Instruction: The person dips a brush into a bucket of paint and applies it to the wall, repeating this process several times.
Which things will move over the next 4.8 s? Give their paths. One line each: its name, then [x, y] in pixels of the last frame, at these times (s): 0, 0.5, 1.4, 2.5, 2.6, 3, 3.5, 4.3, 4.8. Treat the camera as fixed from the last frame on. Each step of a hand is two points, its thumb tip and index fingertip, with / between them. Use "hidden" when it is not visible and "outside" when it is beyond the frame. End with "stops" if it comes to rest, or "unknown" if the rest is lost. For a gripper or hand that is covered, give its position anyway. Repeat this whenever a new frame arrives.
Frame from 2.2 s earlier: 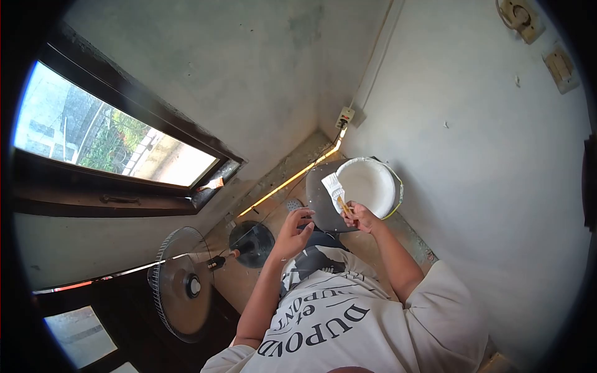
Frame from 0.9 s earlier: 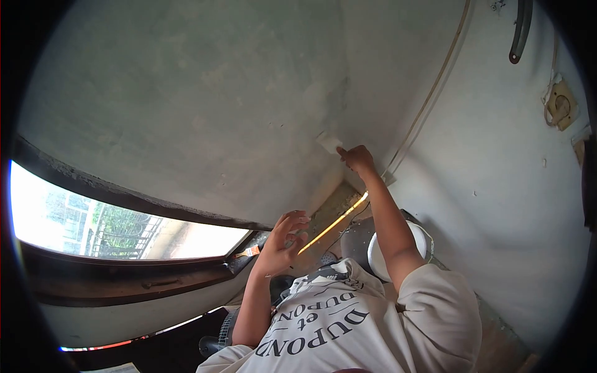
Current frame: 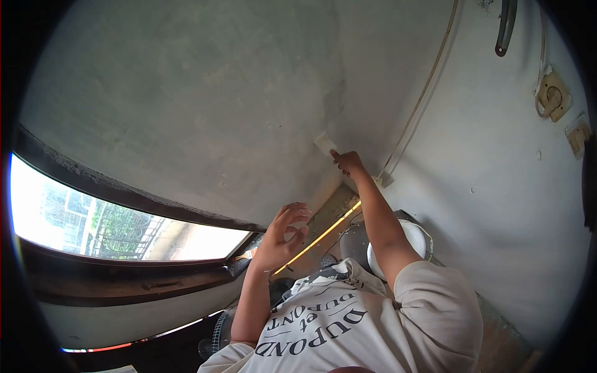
paintbrush with white-coated head and yellow handle: [331, 150] [331, 91] [326, 90] [326, 81] [325, 72] [320, 147] [330, 75] [330, 131] [327, 139]
left hand: [304, 231]/[307, 208] [320, 234]/[323, 211] [314, 233]/[317, 212] [312, 235]/[315, 217] [312, 236]/[315, 218] stops
right hand: [329, 148]/[334, 161] [335, 94]/[342, 113] [328, 94]/[341, 111] [332, 93]/[341, 105] [331, 85]/[340, 95] [329, 160]/[326, 149] [344, 95]/[335, 85] [342, 135]/[333, 127] [333, 147]/[330, 144]

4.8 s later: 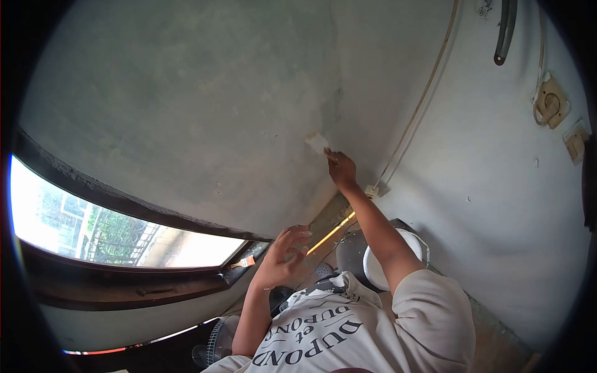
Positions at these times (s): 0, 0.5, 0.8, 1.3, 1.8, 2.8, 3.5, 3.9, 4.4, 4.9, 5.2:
paintbrush with white-coated head and yellow handle: [323, 148] [331, 127] [326, 96] [327, 172] [322, 72] [312, 59] [327, 123] [322, 128] [330, 166] [317, 138] [322, 166]
left hand: [306, 251]/[308, 231] [307, 248]/[309, 227] [309, 246]/[312, 225] [304, 246]/[308, 222] [310, 231]/[315, 204] [311, 238]/[314, 210] [309, 240]/[312, 221] [308, 237]/[309, 218] [308, 233]/[309, 214] [319, 229]/[322, 210] [317, 233]/[319, 213]
right hand: [329, 157]/[326, 153] [341, 136]/[334, 129] [330, 106]/[328, 109] [329, 167]/[333, 177] [325, 70]/[327, 90] [315, 61]/[319, 87] [330, 118]/[333, 138] [325, 126]/[327, 144] [330, 166]/[339, 176] [320, 135]/[325, 154] [321, 163]/[324, 178]

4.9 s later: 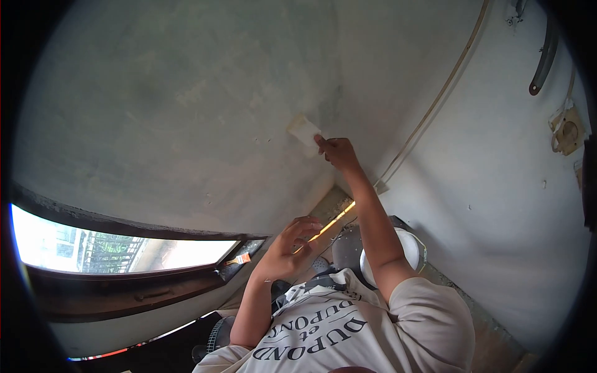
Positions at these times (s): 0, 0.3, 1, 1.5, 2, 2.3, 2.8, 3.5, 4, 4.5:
paintbrush with white-coated head and yellow handle: [314, 140] [319, 164] [326, 143] [321, 138] [326, 162] [329, 120] [311, 91] [303, 99] [307, 110] [307, 145]
left hand: [315, 244]/[318, 223] [313, 247]/[316, 225] [325, 255]/[331, 241] [322, 251]/[327, 232] [320, 251]/[325, 232] [321, 252]/[326, 232] [319, 259]/[326, 241] [315, 268]/[320, 249] stops
right hand: [317, 137]/[322, 157] [318, 162]/[320, 177] [327, 137]/[333, 154] [322, 137]/[323, 154] [329, 161]/[335, 172] [331, 119]/[337, 136] [327, 115]/[324, 97] [322, 110]/[314, 98] [319, 126]/[316, 121] [322, 150]/[315, 144]

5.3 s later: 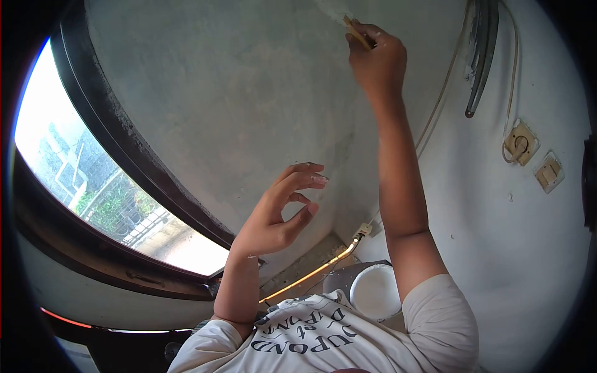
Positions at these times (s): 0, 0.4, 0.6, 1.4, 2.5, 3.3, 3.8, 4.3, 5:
paintbrush with white-coated head and yellow handle: [345, 19] [316, 94] [325, 119] [316, 112] [366, 309] [373, 293] [370, 289] [364, 287] [370, 310]
left hand: [317, 204]/[325, 182] [314, 202]/[323, 181] [317, 206]/[325, 183] [285, 248]/[292, 228] [337, 323]/[339, 316] [344, 338]/[345, 332] [338, 337]/[340, 332] [336, 337]/[339, 331] [344, 336]/[346, 330]
right hand: [347, 45]/[346, 31] [322, 112]/[321, 104] [343, 128]/[336, 117] [326, 131]/[322, 117] [366, 312]/[368, 318] [373, 293]/[373, 297] [374, 291]/[372, 292] [364, 289]/[365, 292] [374, 311]/[372, 310]

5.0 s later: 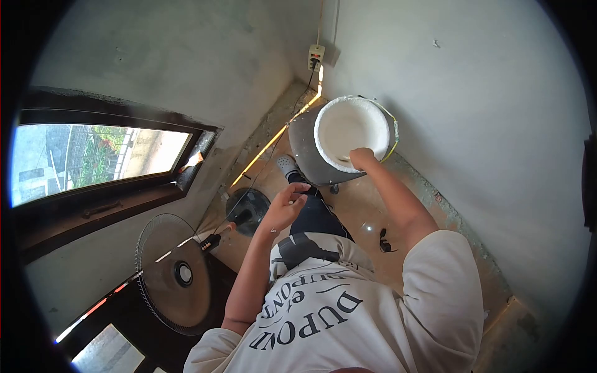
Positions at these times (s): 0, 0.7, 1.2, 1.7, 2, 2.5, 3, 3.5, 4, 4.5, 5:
paintbrush with white-coated head and yellow handle: [349, 159] [346, 160] [359, 161] [361, 164] [357, 161] [275, 130] [182, 1] hidden hidden hidden outside
left hand: [305, 197]/[308, 188] [307, 201]/[310, 191] [315, 200]/[317, 190] [319, 200]/[322, 189] [321, 197]/[324, 186] [275, 182]/[274, 164] [124, 163]/[115, 135] unknown
right hand: [354, 160]/[352, 158] [351, 165]/[347, 160] [360, 169]/[362, 172] [361, 179]/[365, 181] [360, 173]/[355, 179] [288, 159]/[278, 145] [197, 9]/[193, 21] unknown

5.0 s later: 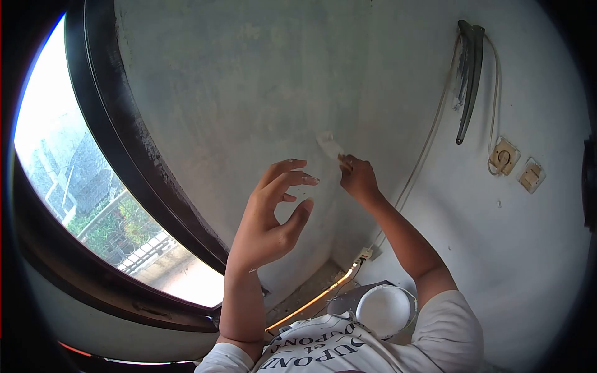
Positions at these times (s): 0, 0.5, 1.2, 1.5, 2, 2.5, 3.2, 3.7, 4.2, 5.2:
paintbrush with white-coated head and yellow handle: [338, 156] [336, 24] [326, 149] [342, 67] outside [352, 138] [348, 36] [340, 182] [360, 73] [320, 120]
left hand: [304, 203]/[314, 182] [319, 208]/[329, 189] [296, 188]/[302, 157] [311, 192]/[317, 161] [327, 199]/[333, 168] [332, 219]/[338, 194] [332, 226]/[337, 202] [327, 242]/[333, 222] [314, 261]/[320, 241] [311, 272]/[317, 254]
right hand: [345, 163]/[343, 152] [353, 27]/[353, 19] [341, 156]/[334, 150] [356, 69]/[352, 59] [346, 5]/outside [365, 136]/[360, 133] [356, 50]/[357, 39] [348, 186]/[345, 181] [367, 84]/[366, 77] [333, 120]/[328, 111]

